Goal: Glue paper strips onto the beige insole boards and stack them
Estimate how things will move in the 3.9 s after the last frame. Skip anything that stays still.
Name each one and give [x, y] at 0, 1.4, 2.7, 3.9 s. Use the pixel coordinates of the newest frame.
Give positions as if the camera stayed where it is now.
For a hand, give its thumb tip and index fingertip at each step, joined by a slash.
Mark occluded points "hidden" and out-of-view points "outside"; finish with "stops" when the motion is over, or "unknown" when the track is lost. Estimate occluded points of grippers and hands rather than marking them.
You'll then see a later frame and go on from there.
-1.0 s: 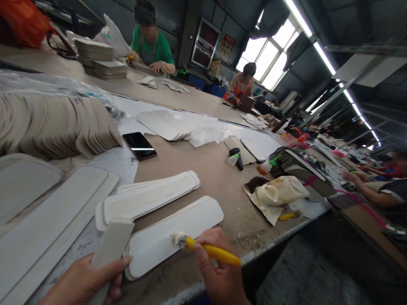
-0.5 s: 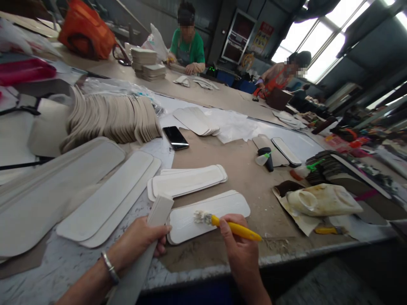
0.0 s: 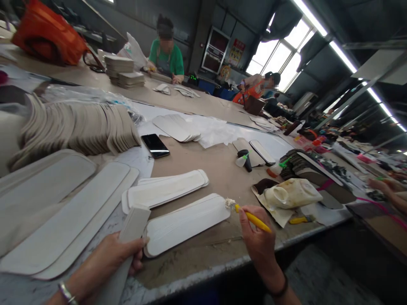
yellow-handled glue brush: [249, 215] [208, 241] [161, 216] [218, 207]
bundle of paper strips: [126, 250] [157, 283] [110, 271] [120, 247]
beige insole board: [187, 224] [187, 224] [187, 224] [178, 225]
single paper strip: hidden [193, 248] [187, 229] [178, 226]
left hand: [154, 235]/[140, 252] [177, 283]/[174, 289] [146, 230]/[136, 242] [150, 234]/[132, 241]
right hand: [243, 210]/[240, 211] [195, 228]/[195, 233] [159, 230]/[169, 226] [219, 210]/[219, 212]

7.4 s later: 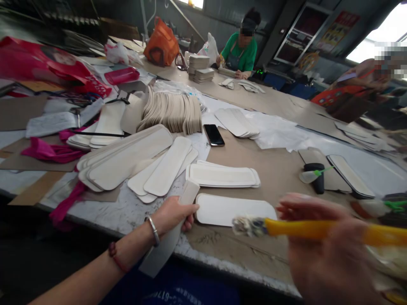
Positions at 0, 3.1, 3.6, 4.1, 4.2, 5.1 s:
yellow-handled glue brush: hidden hidden hidden [257, 240] [243, 241] [265, 241]
bundle of paper strips: [173, 227] hidden hidden [211, 241] [208, 249] [166, 239]

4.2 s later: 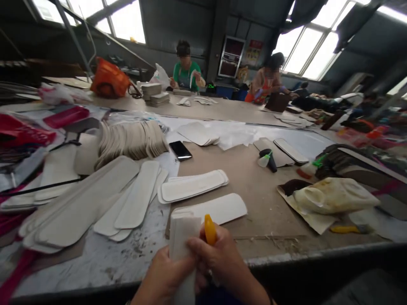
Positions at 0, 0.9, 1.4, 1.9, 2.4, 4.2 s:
yellow-handled glue brush: [211, 234] [229, 226] [190, 209] [188, 213] [239, 206] [260, 204]
bundle of paper strips: [183, 254] [146, 266] [154, 249] [159, 245] [163, 237] [159, 230]
single paper strip: hidden [213, 231] [218, 226] [215, 229] [205, 217] [207, 220]
left hand: [206, 245]/[203, 264] [166, 237]/[164, 240] [176, 221]/[174, 227] [181, 220]/[176, 231] [182, 222]/[173, 241] [175, 225]/[166, 242]
right hand: [190, 235]/[198, 239] [206, 210]/[212, 216] [188, 219]/[193, 221] [186, 220]/[191, 220] [238, 207]/[239, 207] [243, 200]/[246, 206]

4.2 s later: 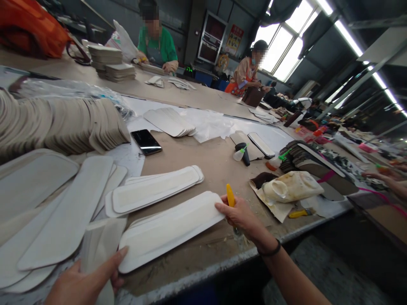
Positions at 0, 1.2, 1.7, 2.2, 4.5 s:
yellow-handled glue brush: [233, 205] [232, 220] [216, 209] [208, 210] [216, 212]
bundle of paper strips: [100, 258] [61, 301] outside hidden outside
beige insole board: [173, 230] [167, 243] [155, 236] [35, 197] [35, 197]
single paper strip: [173, 230] [170, 241] [158, 235] [35, 197] [35, 197]
left hand: [129, 246]/[113, 271] [100, 269]/[83, 301] [70, 276]/outside unknown
right hand: [216, 202]/[219, 207] [213, 209]/[220, 219] [198, 201]/[208, 212] [212, 177]/[210, 190] [226, 183]/[217, 195]

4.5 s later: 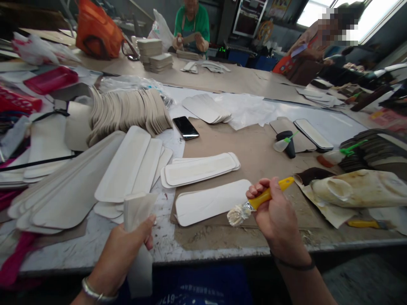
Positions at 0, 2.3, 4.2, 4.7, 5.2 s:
yellow-handled glue brush: [261, 199] [228, 202] [389, 195] outside [320, 205]
bundle of paper strips: [139, 237] [163, 232] hidden hidden [187, 208]
left hand: [158, 215]/[147, 240] [184, 210]/[175, 231] unknown
right hand: [276, 171]/[263, 183] [231, 191]/[224, 198] [371, 189]/[365, 193] [405, 196]/[394, 198] [319, 195]/[307, 198]

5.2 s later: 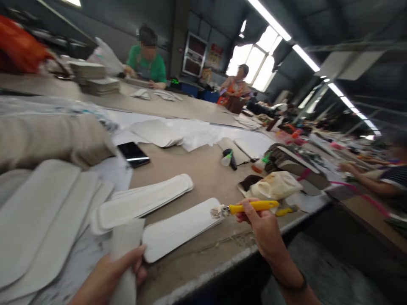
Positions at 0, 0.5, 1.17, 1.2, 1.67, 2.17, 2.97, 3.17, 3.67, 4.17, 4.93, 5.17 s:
yellow-handled glue brush: [245, 208] [185, 224] [217, 210] [220, 210] [211, 222] [191, 243] [218, 223] [204, 231] [203, 230] [223, 217] [204, 232] [178, 233]
bundle of paper strips: [126, 256] [115, 290] [120, 274] [120, 274] [123, 255] [122, 258] [123, 262] [121, 265] [117, 279] [118, 277] outside outside
left hand: [148, 240]/[144, 266] [145, 250]/[134, 274] [144, 250]/[139, 277] [144, 250]/[139, 277] [143, 249]/[134, 280] [142, 250]/[138, 281] [144, 249]/[137, 279] [143, 248]/[139, 279] [142, 249]/[140, 274] [141, 251]/[140, 279] [133, 255]/[129, 265] [134, 258]/[129, 275]
right hand: [241, 200]/[238, 204] [179, 216]/[184, 221] [210, 204]/[213, 208] [213, 204]/[215, 208] [208, 221]/[204, 221] [190, 239]/[184, 235] [211, 221]/[206, 215] [203, 228]/[197, 225] [192, 228]/[190, 232] [218, 211]/[216, 213] [203, 223]/[194, 230] [174, 224]/[167, 232]

